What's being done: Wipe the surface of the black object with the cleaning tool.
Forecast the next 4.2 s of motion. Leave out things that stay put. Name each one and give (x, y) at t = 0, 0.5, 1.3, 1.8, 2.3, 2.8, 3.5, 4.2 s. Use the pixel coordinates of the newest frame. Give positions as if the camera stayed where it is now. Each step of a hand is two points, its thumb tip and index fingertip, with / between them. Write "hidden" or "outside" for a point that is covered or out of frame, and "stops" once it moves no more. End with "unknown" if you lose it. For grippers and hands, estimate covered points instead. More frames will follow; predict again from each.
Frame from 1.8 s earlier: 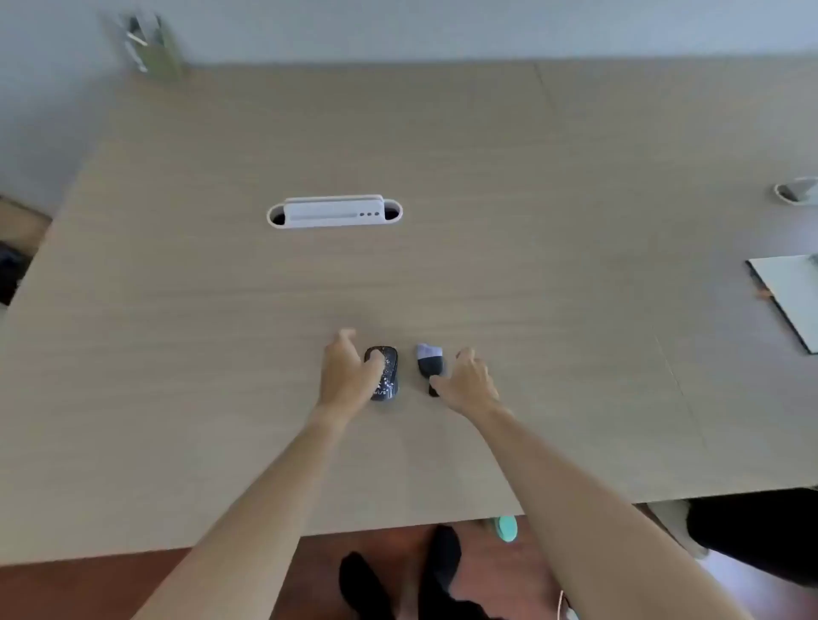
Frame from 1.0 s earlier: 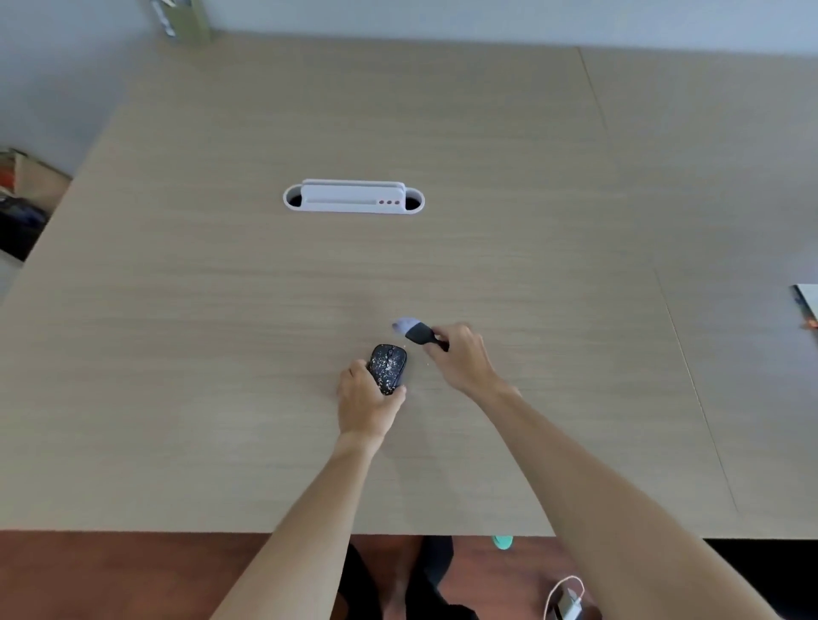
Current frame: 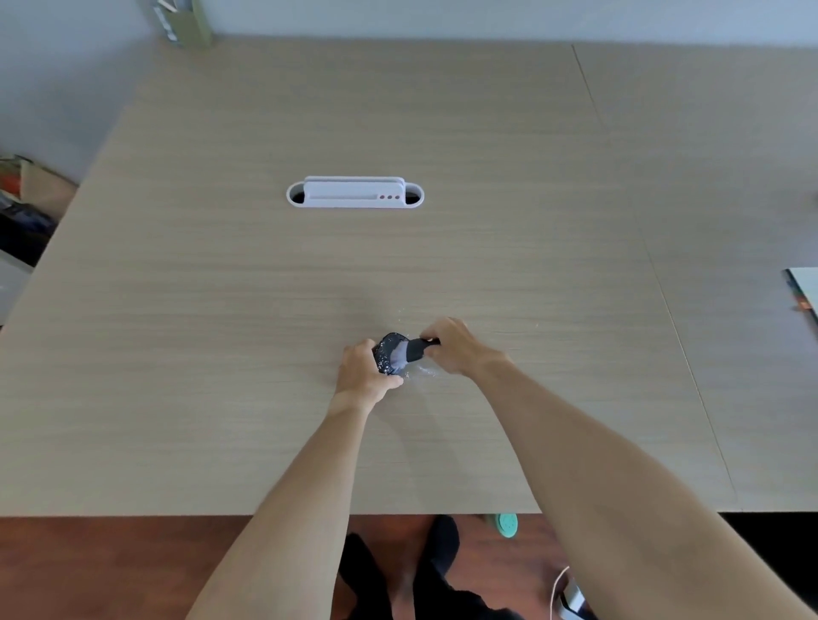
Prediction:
small black brush with pale bristles: (413, 350) (408, 347) (410, 335) (426, 333) (414, 331) (403, 342) (424, 336) (411, 355)
left hand: (403, 384)/(382, 362) (400, 390)/(389, 357) (381, 384)/(385, 357) (383, 383)/(377, 353) (387, 368)/(366, 353) (360, 373)/(364, 345) (362, 351)/(389, 325) (368, 364)/(400, 330)
right hand: (443, 351)/(442, 357) (440, 343)/(430, 348) (436, 330)/(428, 334) (451, 336)/(445, 332) (436, 337)/(425, 341) (424, 344)/(414, 349) (446, 342)/(442, 344) (435, 354)/(419, 358)

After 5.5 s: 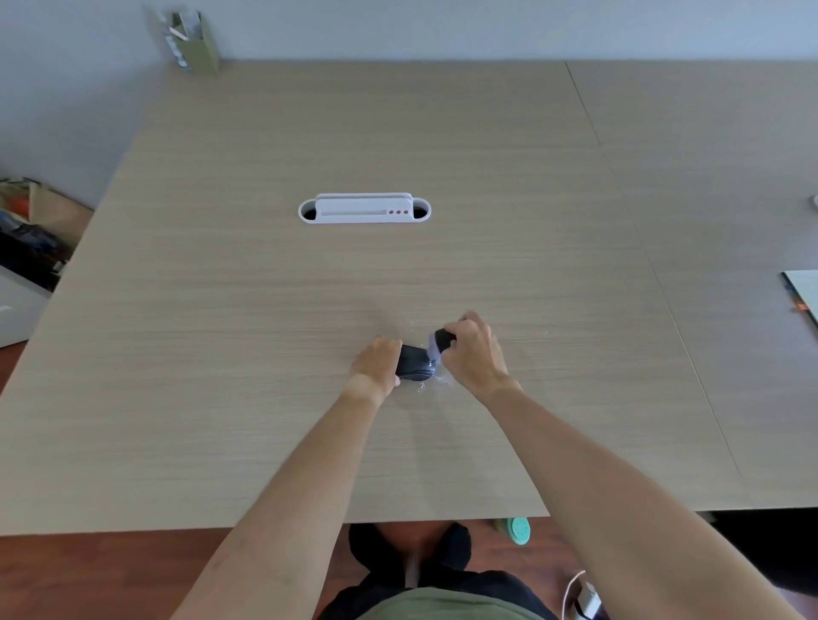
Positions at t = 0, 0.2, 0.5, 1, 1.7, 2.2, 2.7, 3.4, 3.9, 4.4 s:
small black brush with pale bristles: (442, 343) (424, 367) (425, 359) (420, 364) (441, 346) (425, 365) (434, 355) (447, 342) (442, 349) (429, 352)
left hand: (395, 381)/(394, 353) (396, 380)/(393, 357) (398, 382)/(393, 359) (398, 384)/(391, 358) (401, 386)/(390, 361) (403, 379)/(391, 357) (407, 381)/(391, 355) (402, 386)/(392, 362) (382, 376)/(403, 342) (397, 362)/(412, 361)
right hand: (456, 345)/(449, 352) (446, 367)/(434, 371) (449, 362)/(432, 362) (448, 365)/(430, 362) (459, 350)/(453, 355) (448, 365)/(432, 365) (459, 363)/(455, 368) (467, 337)/(464, 348) (462, 337)/(454, 347) (449, 344)/(440, 346)

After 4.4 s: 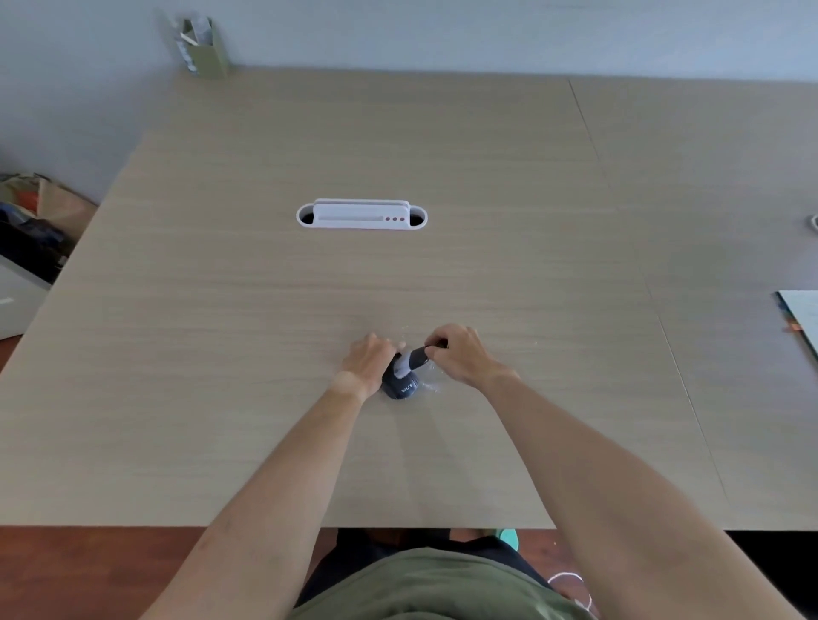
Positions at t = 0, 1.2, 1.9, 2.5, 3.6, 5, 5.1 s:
black computer mouse: (399, 378) (396, 365) (401, 360) (407, 361) (404, 369) (399, 377) (400, 377)
small black brush with pale bristles: (417, 358) (422, 346) (427, 344) (412, 347) (419, 362) (429, 360) (443, 362)
left hand: (385, 366)/(400, 366) (405, 391)/(387, 372) (403, 384)/(395, 363) (393, 385)/(397, 362) (386, 389)/(399, 372) (374, 394)/(394, 367) (373, 393)/(391, 365)
right hand: (437, 351)/(427, 353) (446, 337)/(429, 335) (446, 332)/(436, 331) (436, 339)/(417, 336) (442, 355)/(422, 349) (447, 354)/(436, 351) (463, 353)/(449, 352)

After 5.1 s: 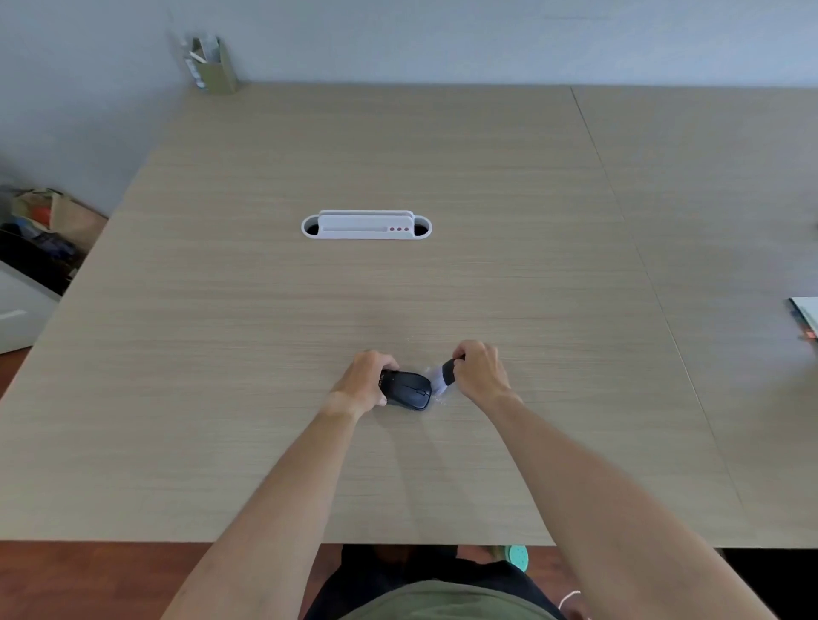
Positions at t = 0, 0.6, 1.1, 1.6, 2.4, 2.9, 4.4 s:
black computer mouse: (405, 389) (403, 390) (405, 385) (401, 388) (399, 380) stops
small black brush with pale bristles: (449, 373) (445, 375) (440, 377) (430, 363) (439, 359) (423, 351) (427, 345)
left hand: (378, 405)/(396, 376) (374, 401)/(399, 370) (378, 402)/(394, 381) (368, 390)/(398, 366) (403, 403)/(382, 349) (395, 405)/(391, 358) (399, 411)/(387, 384)
right hand: (469, 364)/(455, 362) (462, 373)/(451, 366) (455, 378)/(439, 372) (446, 358)/(440, 358) (454, 355)/(445, 353) (440, 351)/(436, 347) (440, 341)/(430, 346)

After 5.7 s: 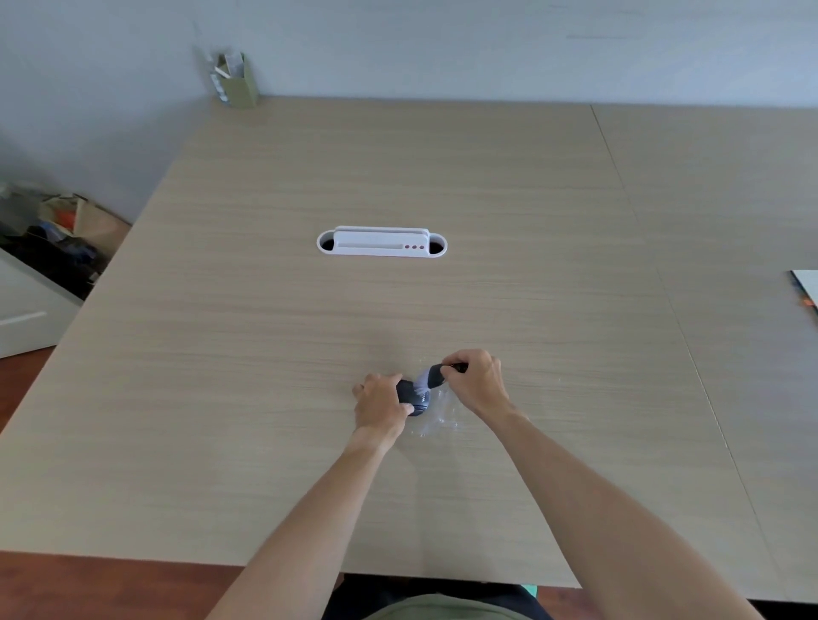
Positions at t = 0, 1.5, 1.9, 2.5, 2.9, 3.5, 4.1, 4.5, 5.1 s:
small black brush with pale bristles: (436, 376) (432, 373) (431, 370) (439, 374) (441, 386) (448, 407) (434, 379) (413, 373) (441, 384)
left hand: (409, 410)/(409, 390) (422, 434)/(405, 391) (424, 438)/(404, 396) (425, 436)/(402, 384) (426, 435)/(405, 389) stops
right hand: (451, 371)/(442, 370) (449, 365)/(439, 363) (448, 363)/(439, 369) (447, 372)/(466, 396) (455, 385)/(466, 413) (455, 404)/(482, 419) (444, 371)/(464, 396) (417, 364)/(442, 376) (445, 376)/(470, 392)

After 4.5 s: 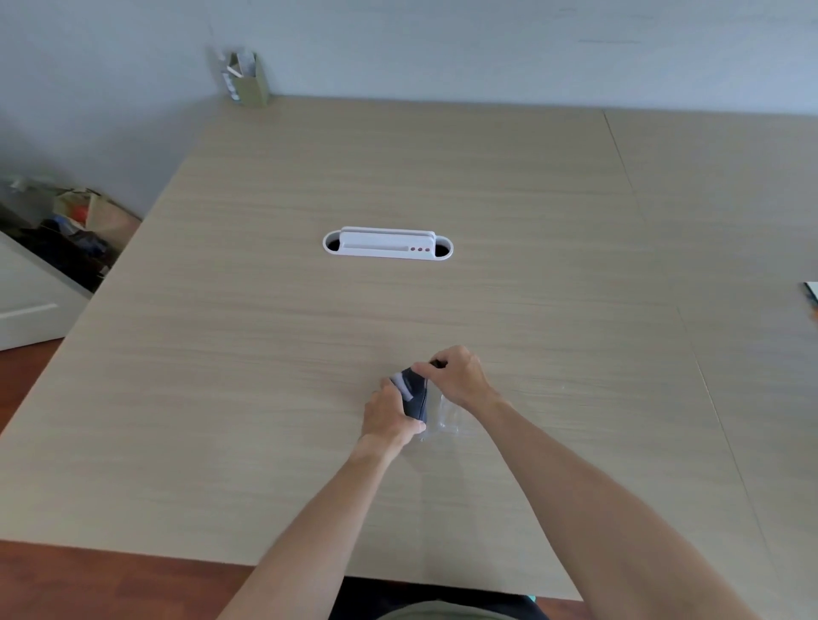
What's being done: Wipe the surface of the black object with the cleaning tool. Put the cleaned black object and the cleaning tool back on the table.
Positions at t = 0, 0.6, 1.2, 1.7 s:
small black brush with pale bristles: (414, 377) (441, 389) (452, 397) (467, 409)
left hand: (424, 429)/(403, 398) (423, 434)/(405, 387) (413, 438)/(411, 384) (418, 439)/(403, 377)
right hand: (418, 368)/(443, 381) (446, 381)/(470, 398) (466, 396)/(480, 425) (457, 432)/(466, 407)

